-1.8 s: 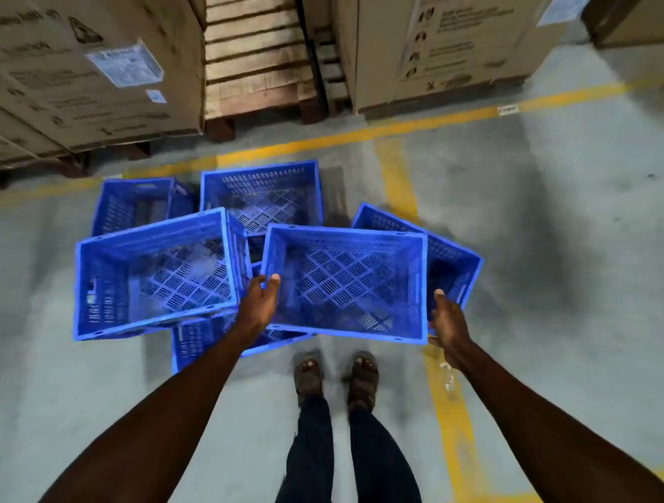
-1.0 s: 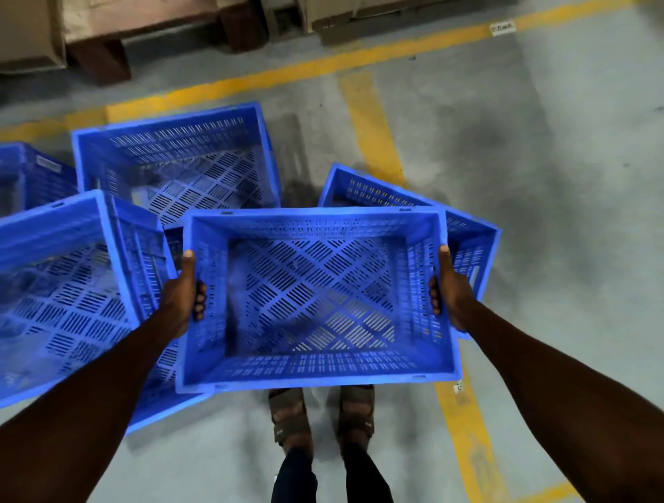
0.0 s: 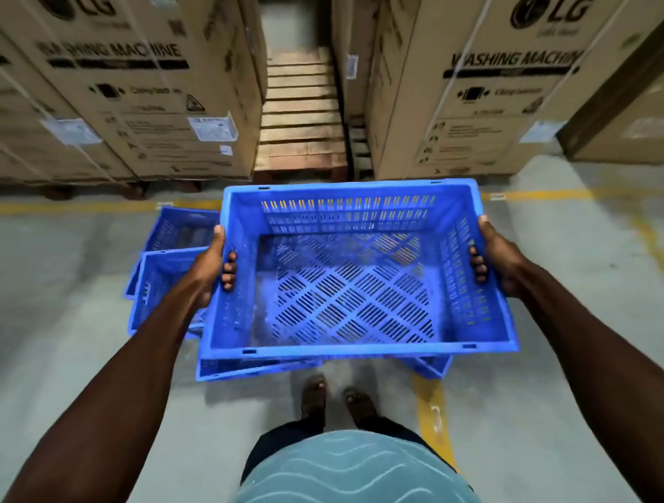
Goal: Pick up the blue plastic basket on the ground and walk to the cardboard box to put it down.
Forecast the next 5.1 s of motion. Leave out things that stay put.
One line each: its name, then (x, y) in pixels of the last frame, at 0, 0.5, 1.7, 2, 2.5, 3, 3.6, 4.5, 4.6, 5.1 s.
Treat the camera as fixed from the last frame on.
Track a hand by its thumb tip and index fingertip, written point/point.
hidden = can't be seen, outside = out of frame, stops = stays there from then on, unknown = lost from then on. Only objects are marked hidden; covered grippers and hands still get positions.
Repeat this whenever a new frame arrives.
blue plastic basket: (355, 272) (281, 331) outside hidden hidden hidden hidden outside outside outside
left hand: (219, 224)/(232, 257) (86, 371)/(124, 400) unknown
right hand: (481, 214)/(476, 251) (372, 208)/(385, 244) outside unknown

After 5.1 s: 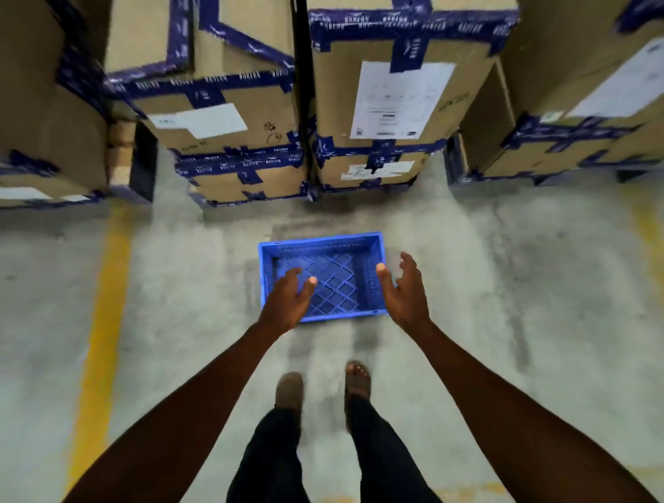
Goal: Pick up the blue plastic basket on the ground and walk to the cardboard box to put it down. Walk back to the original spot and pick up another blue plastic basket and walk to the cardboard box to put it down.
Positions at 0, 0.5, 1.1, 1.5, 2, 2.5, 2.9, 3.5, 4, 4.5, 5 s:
left hand: (314, 281)/(302, 278) (359, 364)/(360, 332) outside outside unknown
right hand: (379, 266)/(396, 262) (461, 450)/(495, 441) outside unknown

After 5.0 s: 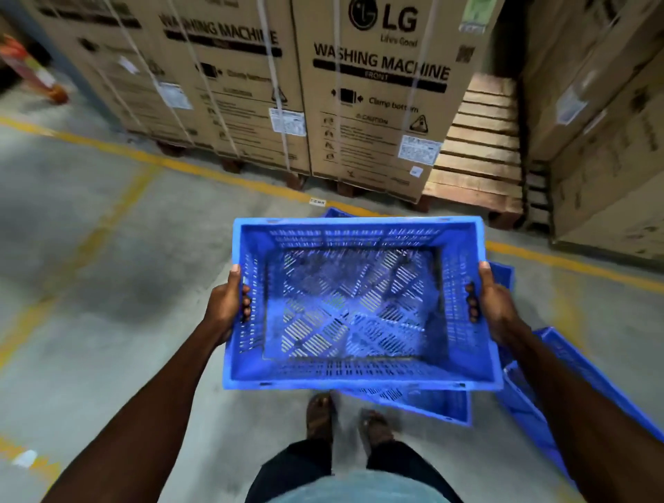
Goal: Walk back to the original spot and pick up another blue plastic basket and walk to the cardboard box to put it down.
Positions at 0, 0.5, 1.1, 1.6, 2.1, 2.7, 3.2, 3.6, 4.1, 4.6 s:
blue plastic basket: (361, 303) (319, 346) outside outside hidden hidden hidden hidden outside outside
left hand: (238, 263)/(248, 292) (147, 375)/(179, 404) outside unknown
right hand: (487, 259)/(468, 289) (417, 236)/(424, 270) (149, 446)/(191, 470) outside unknown

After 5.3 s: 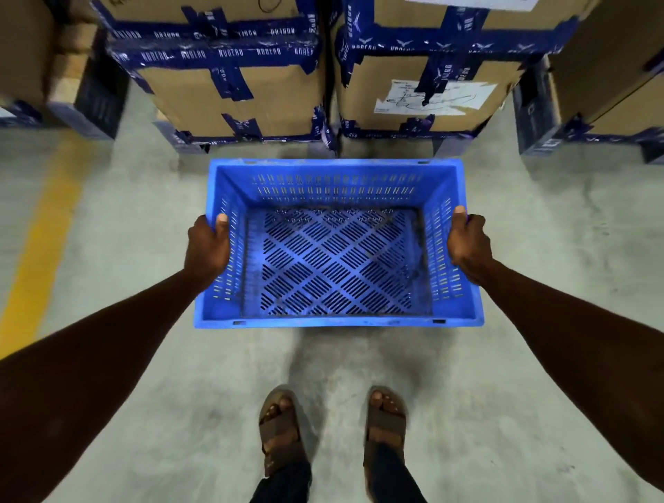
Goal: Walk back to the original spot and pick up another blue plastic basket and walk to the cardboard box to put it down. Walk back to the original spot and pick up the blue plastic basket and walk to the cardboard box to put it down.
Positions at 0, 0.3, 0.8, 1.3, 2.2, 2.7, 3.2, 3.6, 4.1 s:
blue plastic basket: (338, 245) (350, 254) stops
left hand: (219, 212)/(216, 235) (254, 214)/(223, 198) unknown
right hand: (457, 206)/(458, 229) (458, 202)/(484, 201) unknown

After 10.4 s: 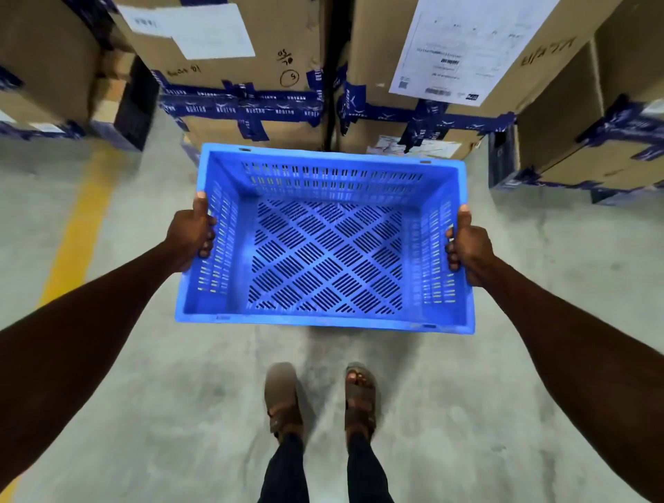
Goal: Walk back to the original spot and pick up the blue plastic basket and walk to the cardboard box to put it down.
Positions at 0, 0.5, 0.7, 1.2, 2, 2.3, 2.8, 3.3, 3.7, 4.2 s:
blue plastic basket: (329, 240) (330, 246) (330, 246) (327, 302) (327, 302) (327, 302) hidden hidden hidden hidden
left hand: (203, 188)/(213, 223) (199, 194)/(210, 229) (221, 211)/(196, 218) (383, 281)/(337, 206) outside unknown
right hand: (464, 203)/(450, 237) (464, 211)/(448, 244) (450, 225)/(457, 233) (587, 335)/(600, 292) unknown

